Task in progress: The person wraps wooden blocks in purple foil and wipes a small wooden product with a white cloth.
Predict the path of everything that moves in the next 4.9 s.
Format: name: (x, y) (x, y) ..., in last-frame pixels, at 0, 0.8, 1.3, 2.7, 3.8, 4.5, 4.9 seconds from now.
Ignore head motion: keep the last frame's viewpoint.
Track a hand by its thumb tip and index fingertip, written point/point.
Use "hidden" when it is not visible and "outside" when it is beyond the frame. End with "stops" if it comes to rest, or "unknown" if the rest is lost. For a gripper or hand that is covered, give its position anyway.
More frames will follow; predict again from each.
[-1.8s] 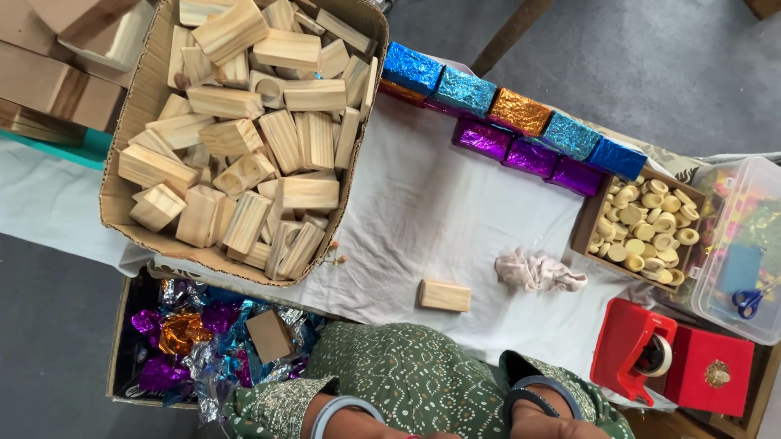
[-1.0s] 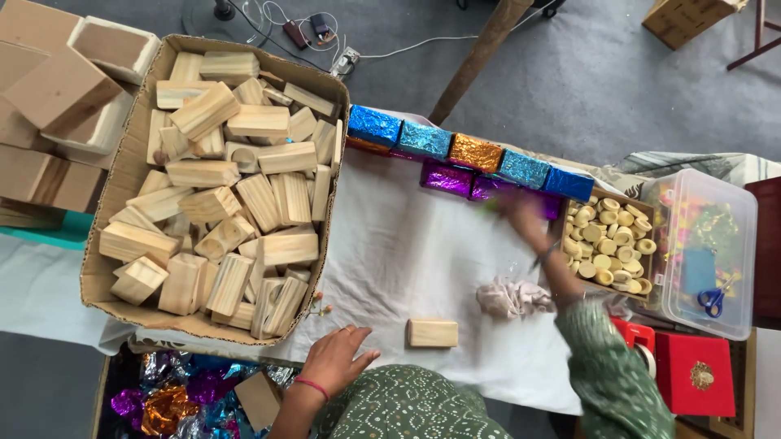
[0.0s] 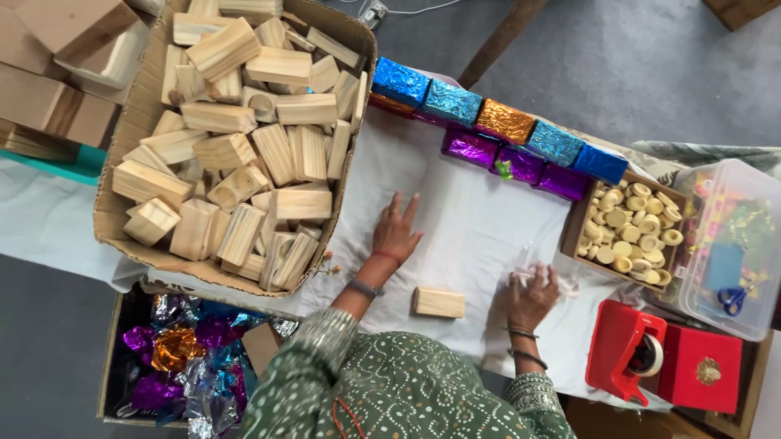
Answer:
white cloth: (545, 282) (512, 268) (512, 268) (506, 251) (480, 218) (513, 242) (521, 256)
wooden box with swivel lid: (303, 204) (303, 204) (303, 204) (343, 217) (442, 240) (440, 247) (444, 260)
left hand: (420, 235)/(416, 196) (408, 271)/(403, 239) (407, 270)/(405, 237) (348, 238)/(326, 207) (434, 256)/(430, 228) (427, 231)/(423, 216) (416, 230)/(433, 228)
right hand: (512, 273)/(539, 261) (536, 188)/(563, 170) (542, 318)/(540, 313) (496, 263)/(501, 241) (462, 240)/(461, 226) (476, 249)/(492, 227) (439, 269)/(451, 243)

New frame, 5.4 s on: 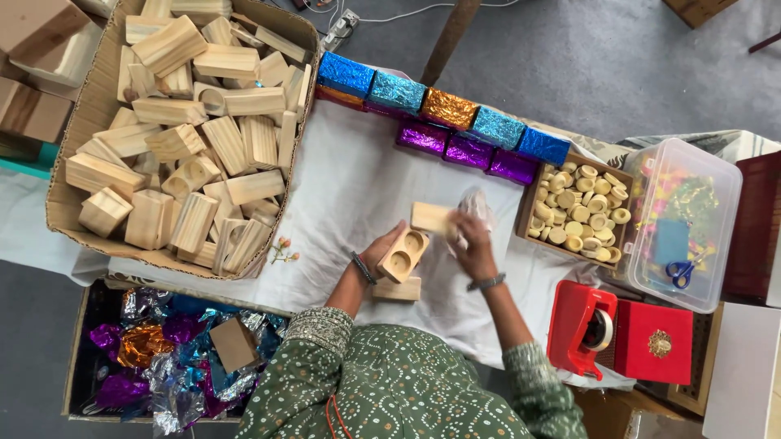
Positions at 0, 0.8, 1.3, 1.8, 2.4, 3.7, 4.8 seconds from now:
white cloth: (475, 210) (410, 248) (429, 258) (402, 245) (392, 264) (416, 238) (397, 264)
wooden box with swivel lid: (404, 254) (395, 248) (424, 232) (396, 240) (394, 231) (402, 233) (399, 227)
left hand: (402, 220)/(422, 236) (397, 216)/(419, 224) (416, 225)/(419, 203) (396, 218)/(408, 224) (373, 206)/(397, 209) (397, 214)/(412, 216) (384, 209)/(404, 212)
right hand: (449, 242)/(452, 215) (425, 252)/(416, 235) (433, 237)/(428, 230) (408, 249)/(407, 241) (415, 261)/(411, 247) (417, 242)/(417, 234) (411, 257)/(406, 248)

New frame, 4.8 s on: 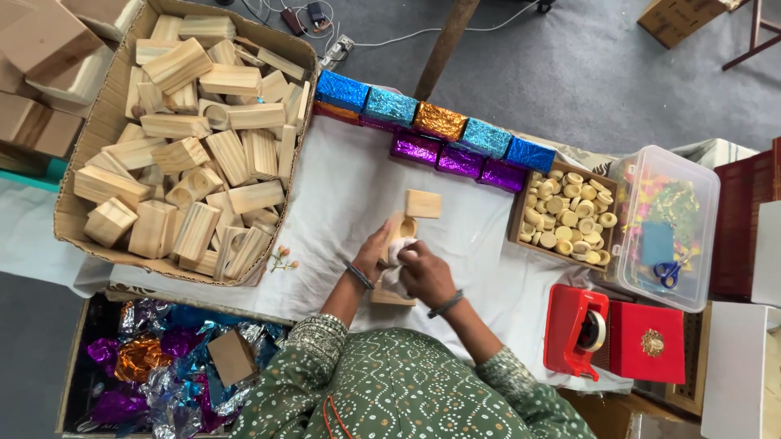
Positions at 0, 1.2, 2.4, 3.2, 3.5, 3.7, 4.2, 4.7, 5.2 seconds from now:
white cloth: (398, 262) (464, 226) (423, 256) (422, 246) (431, 240) (432, 240) (417, 253) (463, 267) (439, 231)
wooden box with swivel lid: (399, 238) (392, 246) (391, 240) (406, 246) (404, 251) (405, 251) (405, 225) (430, 251) (411, 237)
left hand: (384, 221)/(403, 223) (381, 228)/(405, 234) (376, 222)/(395, 226) (395, 230)/(409, 230) (404, 230)/(418, 238) (406, 226)/(416, 221) (399, 214)/(400, 212) (368, 222)/(389, 219) (400, 231)/(409, 236)
right hand: (410, 264)/(406, 255) (466, 225)/(470, 216) (431, 252)/(429, 239) (433, 228)/(429, 221) (428, 224)/(417, 223) (438, 228)/(428, 219) (415, 264)/(424, 244) (471, 232)/(458, 227) (437, 244)/(447, 222)

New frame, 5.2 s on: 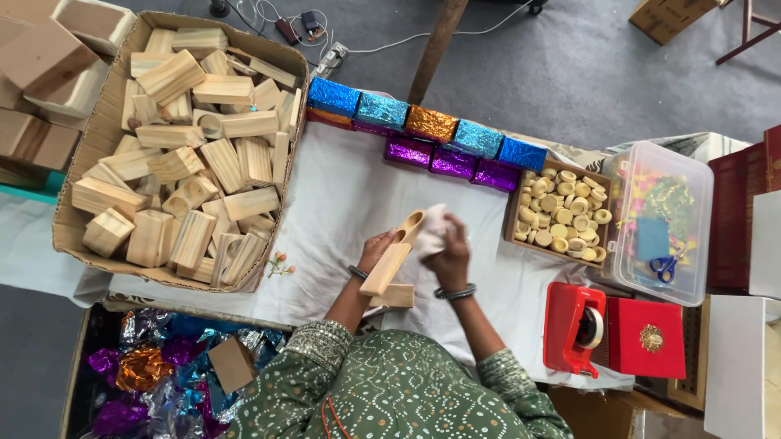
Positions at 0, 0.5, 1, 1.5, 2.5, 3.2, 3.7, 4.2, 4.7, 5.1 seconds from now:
white cloth: (432, 230) (443, 229) (456, 237) (452, 257) (421, 220) (419, 233) (418, 243) (431, 236) (416, 252) (432, 240)
left hand: (394, 232)/(404, 237) (396, 231)/(407, 232) (410, 233)/(416, 235) (403, 215)/(407, 207) (736, 359)/(762, 310) (430, 201)/(422, 162) (400, 241)/(407, 220) (401, 231)/(404, 222) stops
right hand: (430, 243)/(439, 221) (445, 233)/(445, 217) (452, 225)/(448, 215) (456, 247)/(462, 238) (418, 240)/(414, 227) (417, 243)/(418, 236) (422, 255)/(424, 236) (433, 255)/(423, 245) (421, 247)/(426, 236) (428, 255)/(422, 246)

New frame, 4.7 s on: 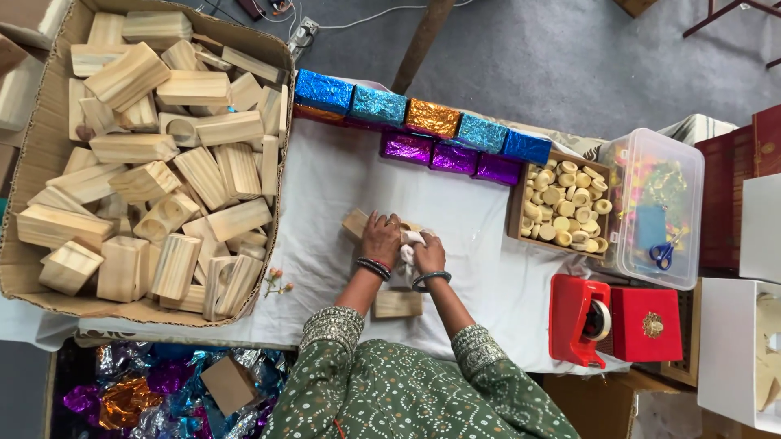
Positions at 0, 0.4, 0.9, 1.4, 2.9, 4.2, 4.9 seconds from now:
white cloth: (411, 249) (430, 238) (439, 264) (383, 246) (392, 252) (371, 258) (409, 265)
wooden box with swivel lid: (403, 229) (400, 233) (406, 235) (405, 239) (388, 229) (367, 235) (363, 244)
left hand: (397, 229)/(396, 219) (393, 229)/(394, 219) (390, 242)/(394, 214) (361, 229)/(367, 228) (372, 216)/(398, 222) (343, 213)/(362, 206) (329, 216)/(363, 214)
right hand: (416, 243)/(420, 231) (426, 254)/(420, 244) (455, 241)/(456, 234) (389, 253)/(382, 229) (393, 241)/(395, 228) (382, 290)/(369, 258) (407, 259)/(402, 247)

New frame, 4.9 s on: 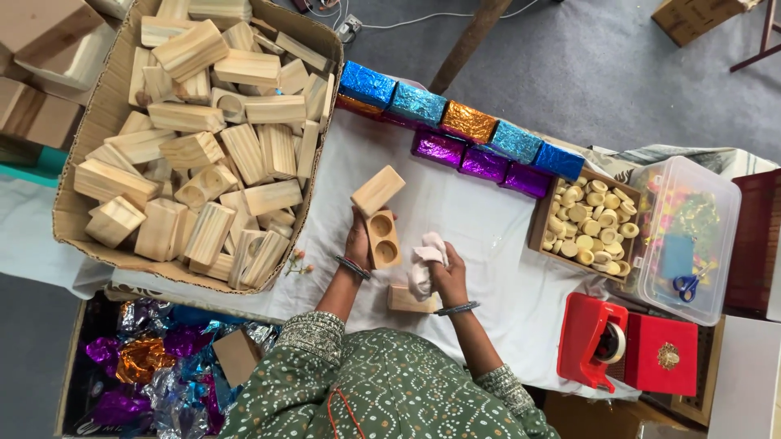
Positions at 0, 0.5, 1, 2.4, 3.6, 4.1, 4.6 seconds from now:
white cloth: (426, 263) (405, 268) (426, 251) (432, 245) (432, 269) (438, 258) (437, 247)
wooden box with swivel lid: (383, 238) (390, 245) (401, 255) (413, 226) (412, 228) (404, 227) (403, 223)
left hand: (353, 207)/(386, 209) (387, 221)/(386, 224) (403, 230)/(407, 234) (410, 239)/(399, 219) (404, 236)/(398, 213) (399, 224)/(396, 210) (399, 213)/(388, 216)
right hand: (425, 257)/(421, 245) (411, 264)/(410, 246) (423, 227)/(411, 224) (430, 258)/(441, 226) (437, 268)/(435, 255) (440, 258)/(439, 241) (440, 247)/(441, 231)

